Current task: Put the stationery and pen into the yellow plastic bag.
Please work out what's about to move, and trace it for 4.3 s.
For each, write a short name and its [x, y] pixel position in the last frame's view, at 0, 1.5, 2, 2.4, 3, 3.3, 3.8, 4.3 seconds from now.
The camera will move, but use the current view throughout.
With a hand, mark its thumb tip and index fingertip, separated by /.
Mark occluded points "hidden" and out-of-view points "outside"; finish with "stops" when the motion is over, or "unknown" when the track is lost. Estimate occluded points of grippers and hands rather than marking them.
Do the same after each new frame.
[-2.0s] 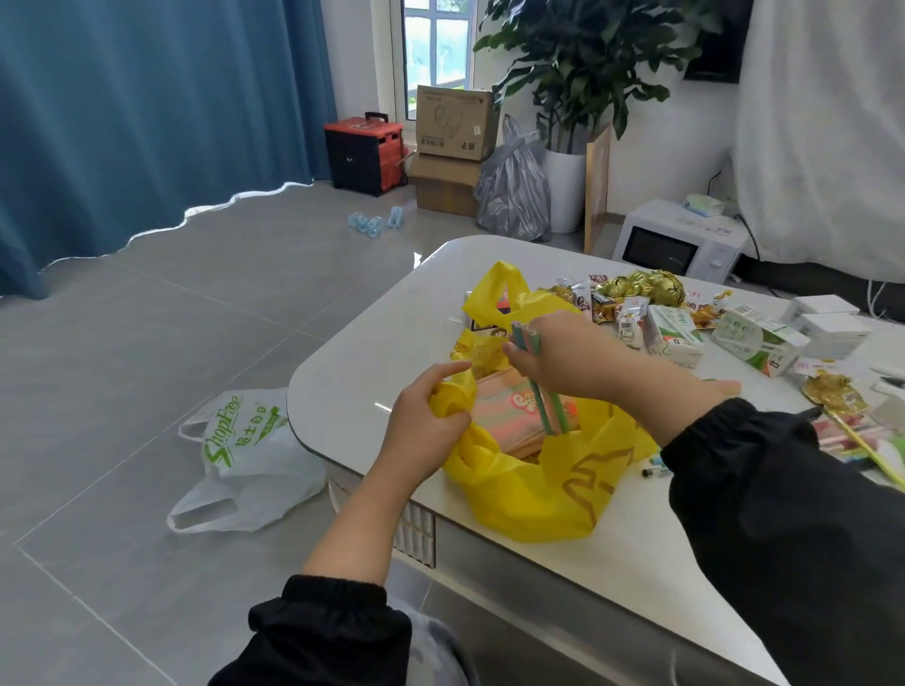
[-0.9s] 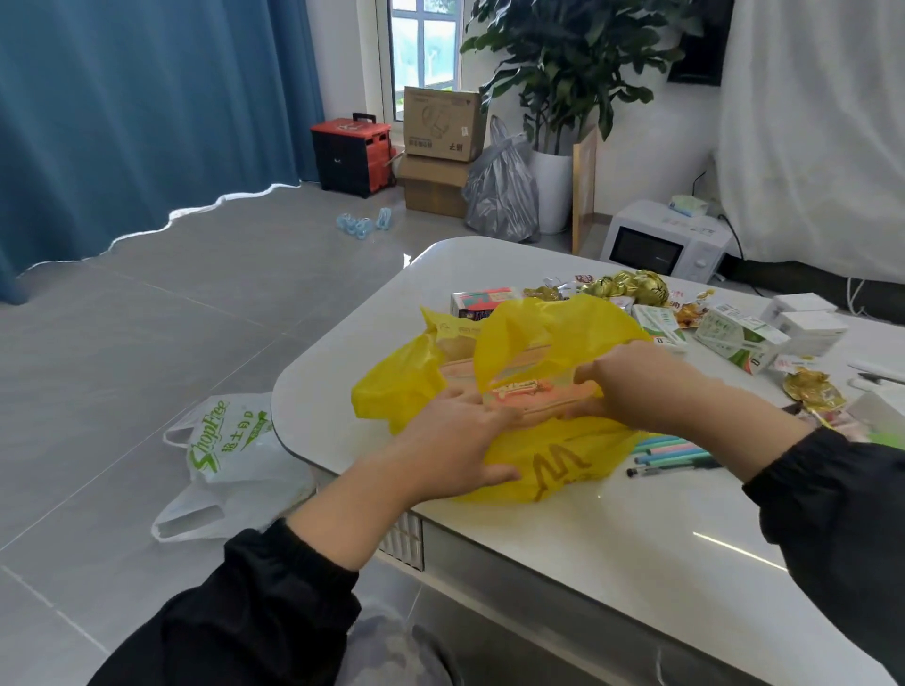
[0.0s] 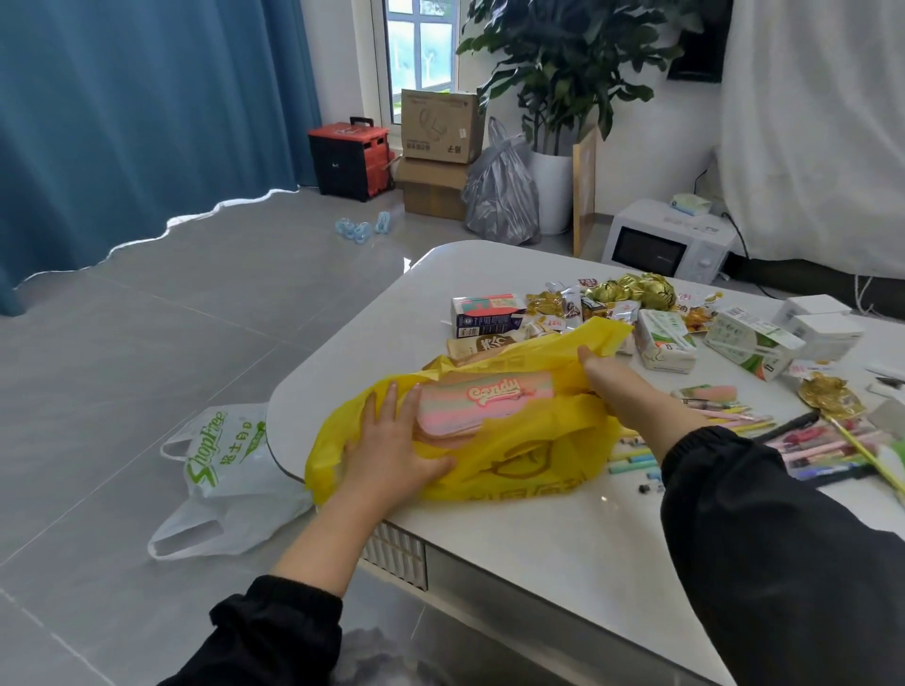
yellow plastic bag: [474, 431] [444, 436] [433, 432] [431, 431] [433, 436] [432, 435] [427, 426] [419, 419]
pink Candy pencil case: [484, 402] [451, 404] [445, 400] [441, 402] [436, 404] [441, 399] [446, 390] [447, 394]
left hand: [455, 455]/[416, 380] [428, 414]/[404, 363] [430, 454]/[426, 453] [434, 469]/[427, 469] [442, 513]/[454, 505] [436, 431]/[429, 376] [450, 396]/[428, 369] [557, 447]/[542, 442]
right hand: [576, 341]/[584, 364] [546, 447]/[524, 425] [518, 445]/[501, 372] [503, 428]/[491, 375] [497, 508]/[482, 400] [480, 410]/[490, 366] [498, 379]/[501, 349] [679, 448]/[651, 416]

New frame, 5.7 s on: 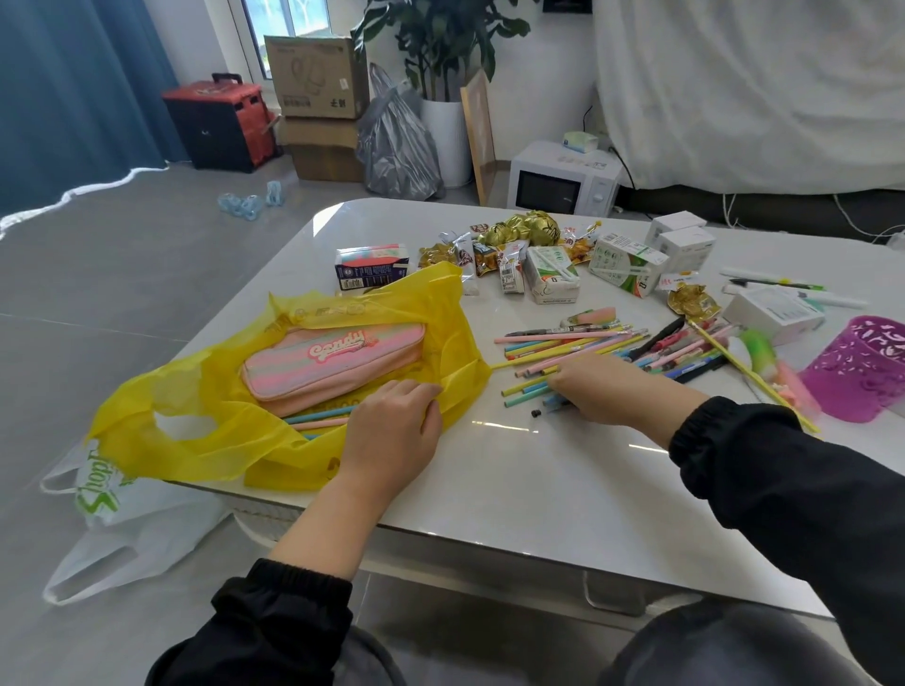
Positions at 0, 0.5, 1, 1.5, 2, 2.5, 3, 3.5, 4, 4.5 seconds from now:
bunch of black and blue pens: [566, 400] [564, 395] [506, 241] [350, 290] [312, 417] [320, 407] stops
bunch of mint green pens: hidden hidden [546, 395] [546, 395] [546, 395] [546, 395] [546, 395] [552, 394] [531, 384] [381, 237]
left hand: [436, 402]/[438, 401] [414, 404]/[417, 396] [409, 410]/[410, 381] [340, 456]/[347, 434] [310, 458]/[297, 467] [332, 438]/[325, 426] [434, 412]/[424, 410] [432, 405]/[428, 410] [403, 417]/[402, 409] [370, 436]/[358, 416]
right hand: [569, 393]/[565, 397] [572, 387]/[557, 389] [498, 234]/[494, 244] [346, 268]/[352, 294] [372, 382]/[365, 386] [375, 386]/[377, 400] [560, 362]/[559, 365] [564, 384]/[549, 377] [554, 381]/[526, 374] [395, 226]/[391, 235]

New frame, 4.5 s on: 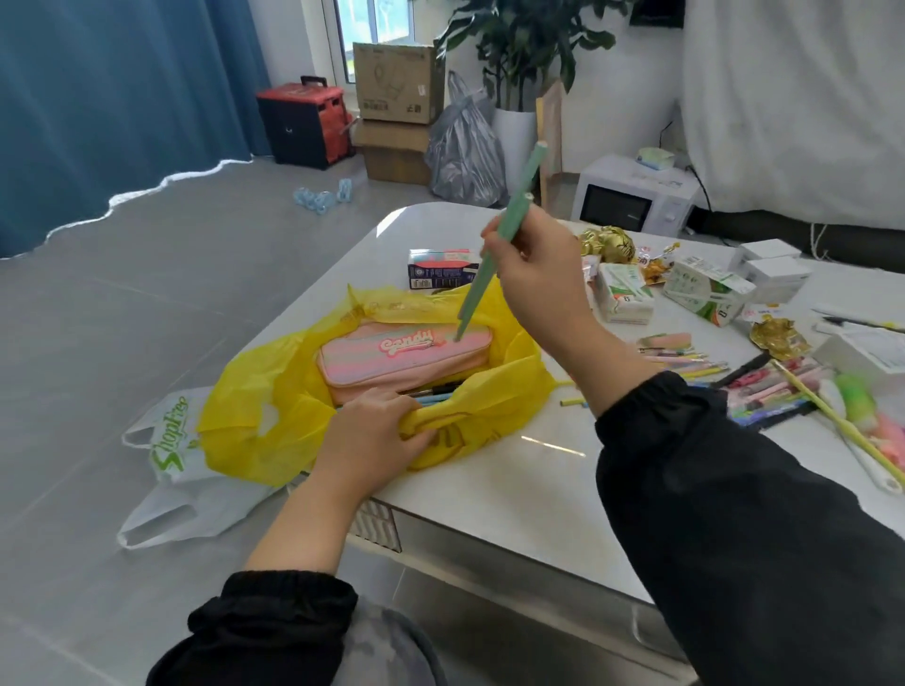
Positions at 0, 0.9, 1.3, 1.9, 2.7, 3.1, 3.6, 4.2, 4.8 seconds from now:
yellow plastic bag: [375, 389] [373, 377] [388, 382] [397, 386] [397, 386] [401, 385] [396, 381] stops
bunch of mint green pens: [501, 243] [468, 370] [460, 399] [470, 396] stops
bunch of yellow and blue pens: hidden hidden hidden hidden hidden [610, 374] [604, 371] [626, 369] [626, 388]
left hand: [434, 434]/[422, 412] [379, 443]/[381, 440] [433, 396]/[409, 430] [481, 418]/[461, 392] [485, 397]/[469, 381] [505, 398]/[480, 359] [491, 394]/[465, 352] [489, 395]/[467, 356] [482, 402]/[466, 361]
right hand: [488, 232]/[483, 240] [422, 389]/[429, 387] [500, 389]/[521, 391] [501, 401]/[492, 367] [530, 354]/[526, 345] [643, 382]/[628, 350] [622, 349]/[610, 351] [647, 340]/[633, 328] [636, 396]/[630, 389]

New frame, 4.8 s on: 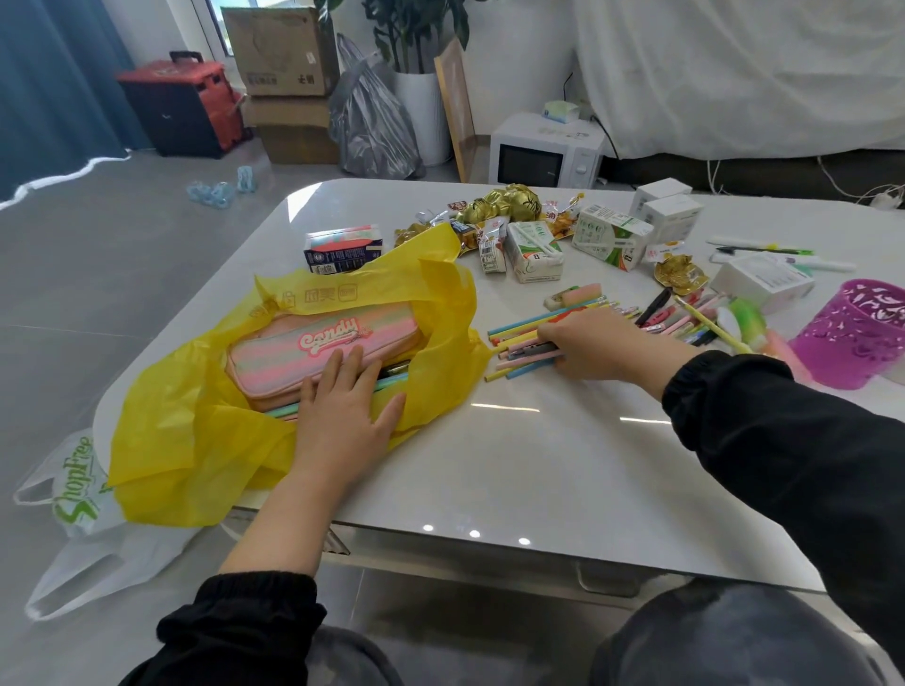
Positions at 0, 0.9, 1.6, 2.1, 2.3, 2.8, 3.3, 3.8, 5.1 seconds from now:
bunch of yellow and blue pens: [544, 347] [547, 330] [569, 258] [544, 297] [530, 303] [473, 213] [346, 344] [370, 379] [402, 369]
bunch of blue and pink pens: hidden hidden hidden hidden [589, 324] [589, 324] [589, 324] [589, 324] [552, 341]
left hand: [397, 388]/[376, 347] [399, 388]/[378, 348] [398, 389]/[378, 349] [399, 391]/[377, 350] [399, 391]/[378, 350] [373, 395]/[360, 370] [377, 411]/[337, 434] [359, 386]/[359, 401] [417, 379]/[386, 339]
right hand: [554, 354]/[549, 348] [564, 352]/[568, 338] [541, 221]/[546, 254] [510, 269]/[524, 303] [497, 301]/[508, 326] [435, 230]/[450, 267] [364, 364]/[390, 358] [392, 355]/[388, 368] [544, 338]/[532, 336]

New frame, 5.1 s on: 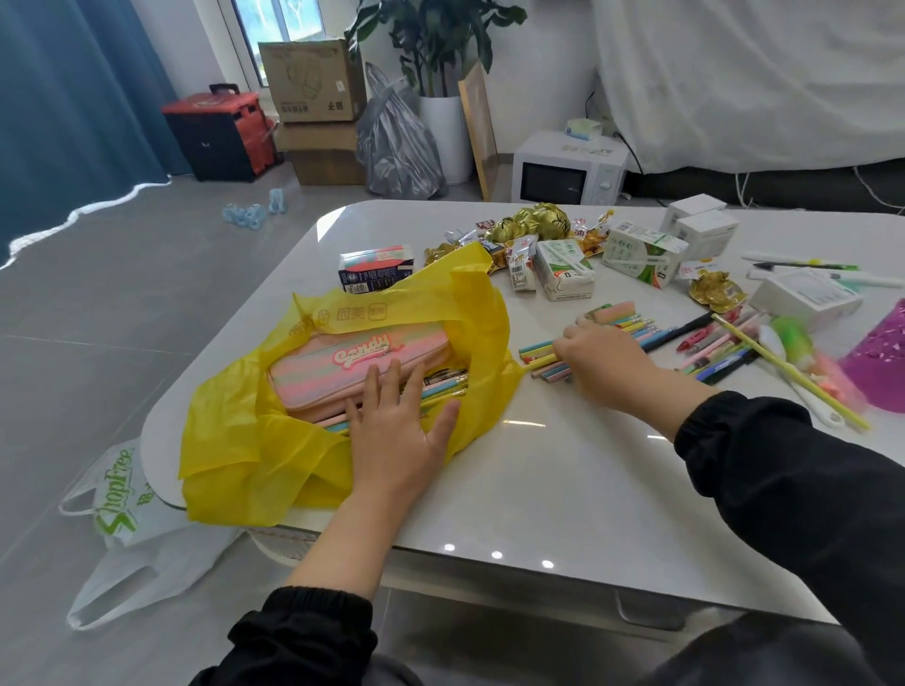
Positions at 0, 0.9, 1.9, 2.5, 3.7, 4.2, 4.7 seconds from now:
yellow plastic bag: [346, 393] [343, 394] [347, 394] [352, 397] [366, 392] stops
bunch of blue and pink pens: [587, 361] [585, 368] [584, 324] [578, 273] [374, 392] [377, 402] [404, 396]
left hand: [454, 399]/[420, 358] [453, 406]/[420, 366] [453, 406]/[420, 366] [442, 409]/[414, 366] [349, 416]/[345, 427] [355, 415]/[347, 426] [379, 412]/[375, 417]
right hand: [578, 358]/[566, 356] [572, 365]/[560, 369] [567, 248]/[560, 287] [566, 239]/[551, 283] [401, 383]/[408, 380] [397, 383]/[395, 389] [394, 356]/[393, 366]

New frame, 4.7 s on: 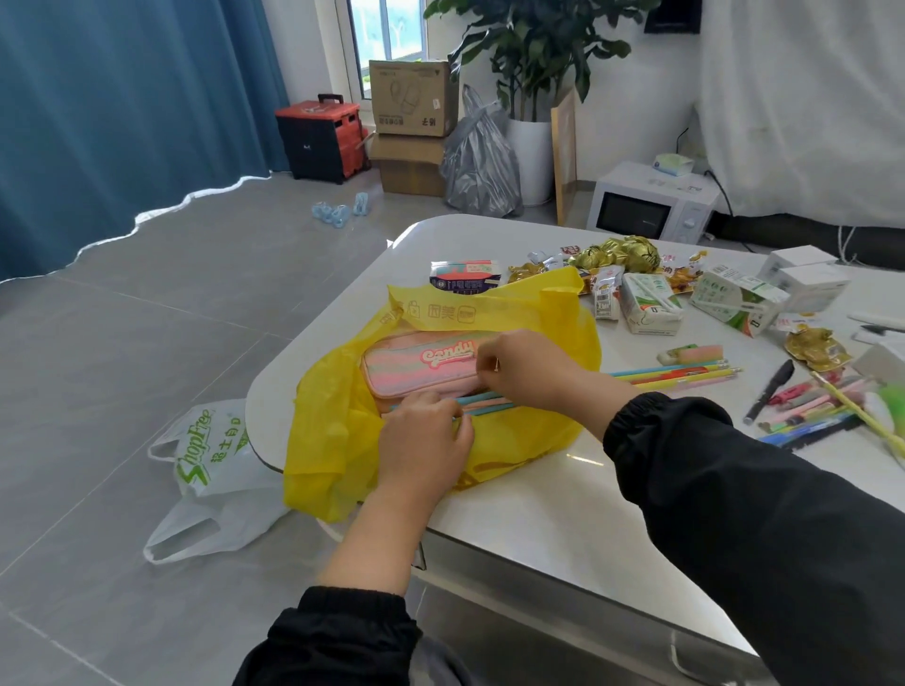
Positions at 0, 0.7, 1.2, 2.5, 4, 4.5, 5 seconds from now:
yellow plastic bag: [438, 393] [426, 396] [411, 397] [421, 386] stops
bunch of blue and pink pens: [481, 403] [445, 402] stops
bunch of assorted pens: [810, 407] [810, 407] [820, 419] [749, 407] [774, 451] [777, 454] [766, 445]
green and pink fluffy pens: [884, 413] [884, 413] [884, 413] outside [854, 434] [881, 439] [881, 439]
purple pen holder: outside outside outside outside outside outside [900, 419]
left hand: [462, 413]/[457, 418] [580, 417]/[549, 366] [583, 432]/[556, 372] [718, 419]/[711, 368] [774, 410]/[747, 368] [849, 459]/[816, 407] [826, 455]/[792, 394]
right hand: [482, 364]/[478, 372] [635, 374]/[630, 344] [764, 393]/[807, 376] [895, 421]/outside [835, 417]/[828, 397] outside [900, 417]/outside

